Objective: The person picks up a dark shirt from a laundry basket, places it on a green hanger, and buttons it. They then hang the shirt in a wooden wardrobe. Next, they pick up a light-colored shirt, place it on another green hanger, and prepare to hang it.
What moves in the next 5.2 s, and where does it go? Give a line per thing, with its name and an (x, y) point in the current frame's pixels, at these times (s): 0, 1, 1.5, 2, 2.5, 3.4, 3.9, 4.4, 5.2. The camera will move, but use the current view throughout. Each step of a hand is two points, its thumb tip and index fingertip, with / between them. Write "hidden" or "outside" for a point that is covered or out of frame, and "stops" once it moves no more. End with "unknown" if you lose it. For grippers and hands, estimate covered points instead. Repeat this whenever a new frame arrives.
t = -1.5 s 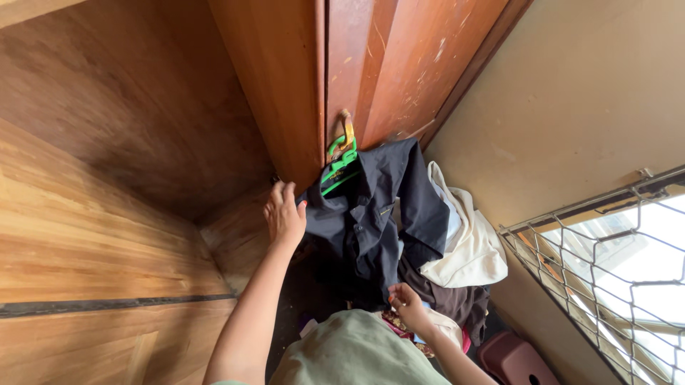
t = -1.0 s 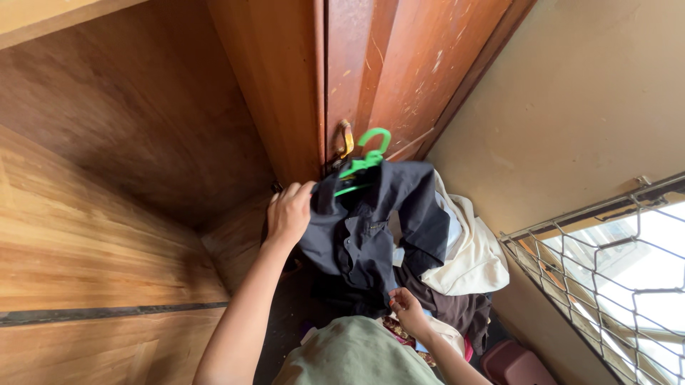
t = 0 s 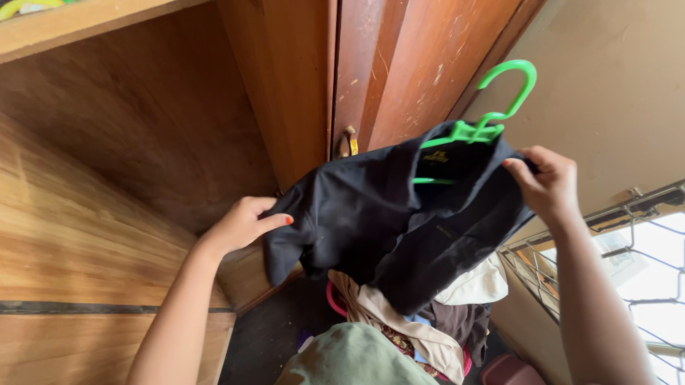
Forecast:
dark button-up shirt: (401, 225) (386, 214) (339, 192) (335, 190) (364, 185) (415, 195) (419, 188) (423, 195) (386, 212)
bright green plastic hanger: (474, 133) (436, 132) (352, 72) (367, 74) (393, 34) (473, 72) (474, 81) (476, 86) (443, 124)
left hand: (290, 215)/(284, 216) (348, 156)/(346, 142) (250, 99)/(244, 98) (262, 100)/(253, 97) (253, 73)/(248, 64) (378, 110)/(371, 103) (387, 116)/(379, 110) (382, 122)/(376, 117) (355, 149)/(348, 141)
right hand: (505, 163)/(512, 160) (472, 163)/(479, 152) (494, 220)/(493, 214) (510, 237)/(539, 203) (401, 295)/(397, 266) (340, 290)/(335, 261) (331, 277)/(326, 250) (331, 279)/(321, 245) (453, 154)/(479, 129)

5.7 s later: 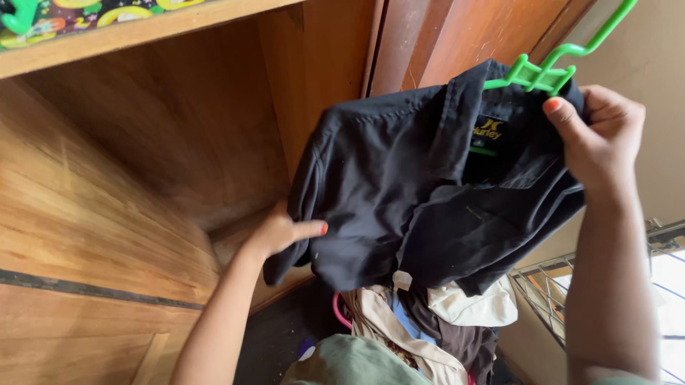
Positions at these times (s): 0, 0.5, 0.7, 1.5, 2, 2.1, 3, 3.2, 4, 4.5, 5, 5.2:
dark button-up shirt: (428, 192) (437, 180) (407, 178) (420, 174) (408, 162) (401, 152) (352, 237) (328, 215) (305, 183) (310, 179) (301, 181) (258, 234)
bright green plastic hanger: (538, 77) (568, 66) (522, 66) (540, 50) (530, 36) (546, 16) (352, 134) (292, 87) (267, 46) (283, 44) (300, 42) (306, 42)
left hand: (321, 228)/(312, 218) (192, 260)/(171, 273) (299, 250)/(277, 234) (263, 256)/(257, 249) (322, 250)/(308, 232) (315, 261)/(305, 244) (254, 291)/(250, 288) (266, 286)/(258, 277) (274, 235)/(264, 227) (289, 32)/(283, 19) (308, 52)/(294, 22) (363, 191)/(363, 162)
right hand: (544, 110)/(549, 117) (578, 93)/(581, 103) (536, 92)/(539, 106) (550, 83)/(550, 97) (543, 67)/(543, 86) (561, 53)/(563, 77) (396, 169)/(389, 157) (345, 134)/(342, 110) (306, 92)/(305, 73) (326, 146)/(316, 110) (332, 164)/(319, 130) (348, 218)/(348, 187)

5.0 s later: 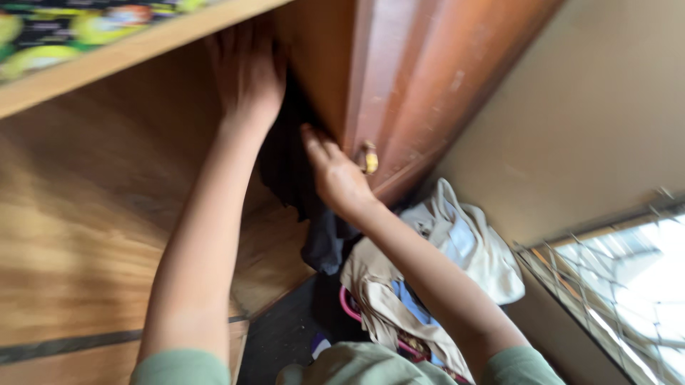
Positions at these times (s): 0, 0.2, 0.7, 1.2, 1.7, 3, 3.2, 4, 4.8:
dark button-up shirt: (298, 182) (335, 190) stops
cream collared shirt: (466, 241) (466, 241) (466, 241) (529, 252) (562, 260) outside (644, 384) (466, 343) (495, 337)
left hand: (288, 50)/(269, 18) (364, 197)/(361, 166) (433, 299)/(447, 281) (441, 292)/(444, 288) (487, 282)/(481, 280) (446, 316)/(458, 287) (414, 256)/(422, 242) (381, 244)/(396, 234) (420, 250)/(423, 250)
right hand: (328, 170)/(310, 134) (351, 225)/(347, 194) (436, 314)/(455, 292) (455, 306)/(461, 296) (488, 283)/(490, 273) outside outside (463, 282)/(465, 261) (483, 266)/(484, 267)

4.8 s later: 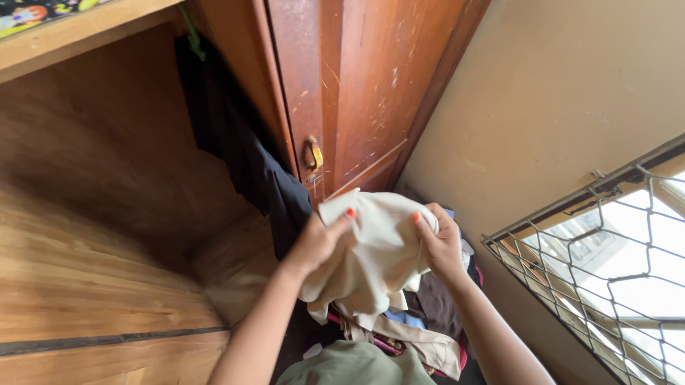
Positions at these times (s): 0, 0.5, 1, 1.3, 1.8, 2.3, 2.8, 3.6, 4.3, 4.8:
cream collared shirt: (369, 251) (321, 250) (286, 249) (257, 251) (303, 249) (345, 216) (344, 193) (330, 197) (383, 235) (382, 252)
left hand: (352, 214)/(358, 215) (300, 185)/(314, 184) (236, 176)/(260, 176) (152, 169)/(192, 165) (242, 154)/(265, 146) (316, 194)/(324, 176) (324, 168)/(339, 176) (354, 194)/(349, 232) (361, 253)/(360, 241) (334, 229)/(345, 215)
right hand: (410, 223)/(414, 225) (386, 298)/(387, 297) (332, 321)/(344, 266) (382, 306)/(393, 279) (350, 294)/(356, 273) (442, 246)/(438, 199) (384, 298)/(392, 290) (383, 266)/(395, 228) (428, 204)/(413, 189) (438, 198)/(425, 187)

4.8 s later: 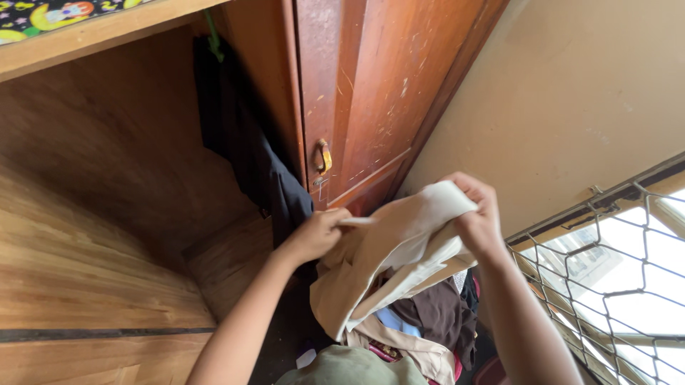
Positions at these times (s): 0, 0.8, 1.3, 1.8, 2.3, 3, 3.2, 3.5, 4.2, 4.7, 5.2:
cream collared shirt: (387, 255) (382, 260) (367, 261) (360, 272) (339, 274) (234, 304) (201, 325) (168, 342) (199, 320) (270, 286) (327, 266)
darker green plastic hanger: hidden hidden hidden hidden outside outside outside outside outside (258, 46) (536, 238)
left hand: (340, 229)/(352, 215) (368, 234)/(371, 209) (363, 218)/(379, 217) (326, 228)/(339, 230) (349, 254)/(354, 242) (180, 287)/(207, 283) (146, 303)/(174, 300) (111, 323)/(139, 331) (152, 302)/(177, 299) (240, 255)/(264, 254) (319, 212)/(331, 211)
right hand: (447, 205)/(435, 193) (407, 214)/(402, 206) (399, 262)/(390, 248) (427, 191)/(400, 202) (366, 203)/(360, 217) (167, 130)/(167, 137) outside outside outside (361, 104)/(321, 97) (643, 366)/(629, 378)

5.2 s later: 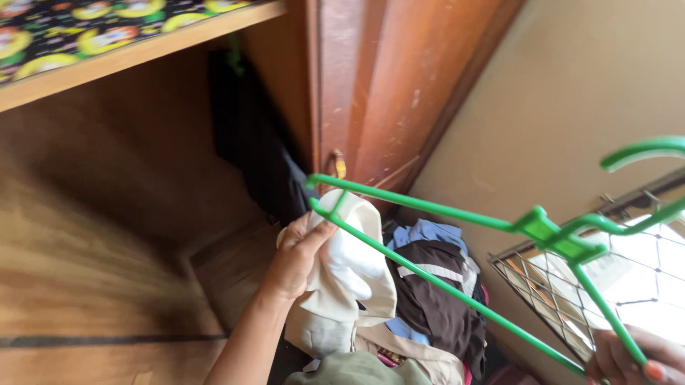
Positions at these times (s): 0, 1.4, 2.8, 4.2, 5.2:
cream collared shirt: (342, 273) (361, 272) (384, 277) (367, 249) (338, 281)
darker green plastic hanger: (541, 241) (518, 302) (457, 252) (465, 307) (376, 278)
left hand: (333, 221)/(345, 220) (381, 236)/(384, 220) (368, 226)/(371, 231) (439, 313)/(439, 253) (340, 277)/(296, 244)
right hand: (651, 362)/(638, 375) (555, 318)/(525, 317) (437, 269)/(444, 250) (468, 310)/(453, 318) (430, 279)/(421, 279)

